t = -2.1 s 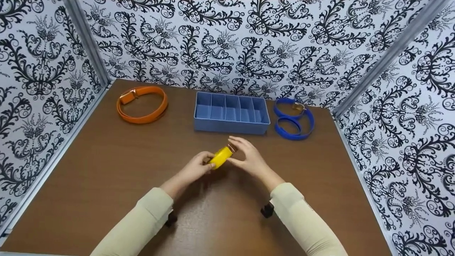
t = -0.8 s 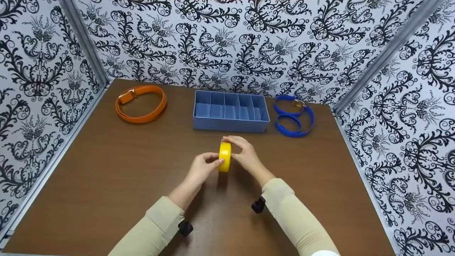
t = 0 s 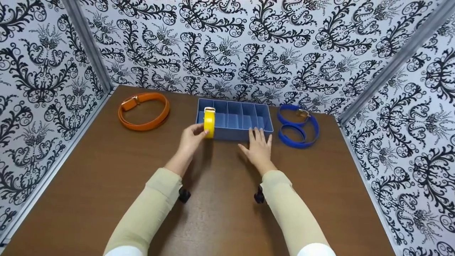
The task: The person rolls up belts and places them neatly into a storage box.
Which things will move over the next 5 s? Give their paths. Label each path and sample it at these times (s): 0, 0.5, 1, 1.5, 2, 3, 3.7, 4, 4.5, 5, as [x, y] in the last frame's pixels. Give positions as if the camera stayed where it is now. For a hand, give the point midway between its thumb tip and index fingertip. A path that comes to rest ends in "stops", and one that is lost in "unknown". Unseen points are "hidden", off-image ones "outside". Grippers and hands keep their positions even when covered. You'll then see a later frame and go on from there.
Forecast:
yellow rolled belt: [209, 123] [207, 112] [208, 114] [209, 116] [207, 117] stops
blue belt: [298, 127] [298, 127] [298, 127] [298, 127] [298, 127] [298, 127] [298, 127] [298, 127] [296, 128] [294, 139]
left hand: [208, 130] [205, 116] [207, 115] [205, 116] [199, 113] [207, 127] [219, 145] [231, 153] [241, 161] [242, 164]
right hand: [246, 138] [246, 138] [246, 139] [246, 139] [247, 139] [248, 142] [280, 145] [283, 146] [289, 148] [283, 156]

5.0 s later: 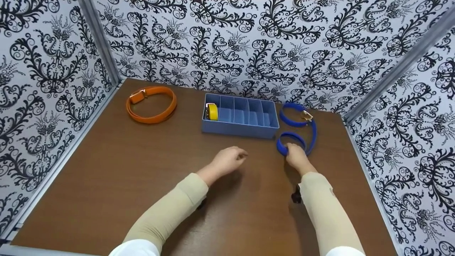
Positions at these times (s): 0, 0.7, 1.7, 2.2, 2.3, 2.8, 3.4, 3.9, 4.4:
blue belt: [300, 137] [278, 164] [266, 157] [247, 164] [247, 164] [244, 161] [257, 159] [258, 164] [260, 158]
left hand: [248, 159] [235, 158] [219, 152] [213, 148] [211, 147] [180, 141] [177, 140] stops
right hand: [288, 152] [256, 165] [240, 161] [245, 167] [246, 167] [262, 165] [291, 166] [302, 163] [301, 164]

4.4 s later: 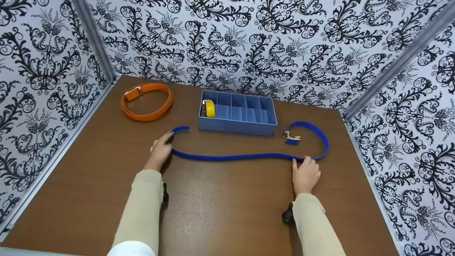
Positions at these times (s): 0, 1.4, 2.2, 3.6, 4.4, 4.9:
blue belt: [257, 156] [260, 148] [279, 156] [278, 156] stops
left hand: [173, 140] [185, 146] [217, 148] stops
right hand: [299, 161] [240, 151] [236, 154] [225, 154] stops

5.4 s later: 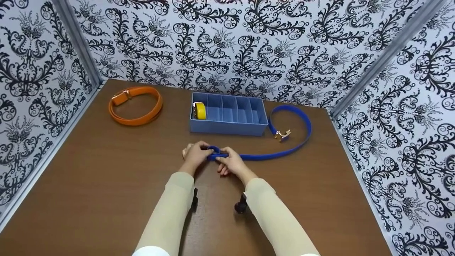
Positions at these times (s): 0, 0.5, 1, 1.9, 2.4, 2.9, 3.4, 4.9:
blue belt: [267, 156] [267, 147] [258, 140] [254, 139] [241, 133] [239, 134] stops
left hand: [213, 150] [217, 151] [217, 153] [217, 156] [217, 156] [216, 159] [224, 161] [223, 161]
right hand: [219, 157] [222, 159] [219, 159] [220, 159] [217, 157] [215, 161] [222, 165] [222, 168]

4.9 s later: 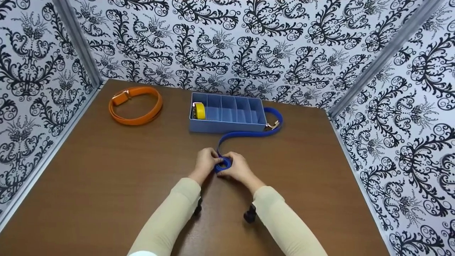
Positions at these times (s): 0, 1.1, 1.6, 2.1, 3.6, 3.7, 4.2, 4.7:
blue belt: [235, 134] [235, 137] [234, 139] [232, 138] [235, 143] stops

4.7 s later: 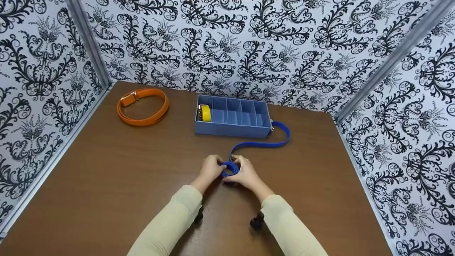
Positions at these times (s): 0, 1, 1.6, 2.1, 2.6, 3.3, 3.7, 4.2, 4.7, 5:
blue belt: [237, 147] [225, 145] [230, 145] [232, 146] [227, 144] [230, 146] [223, 145] [231, 148] [223, 146] [224, 145]
right hand: [229, 173] [224, 172] [227, 174] [226, 167] [224, 171] [225, 166] [223, 171] [224, 168] [220, 169] [222, 174]

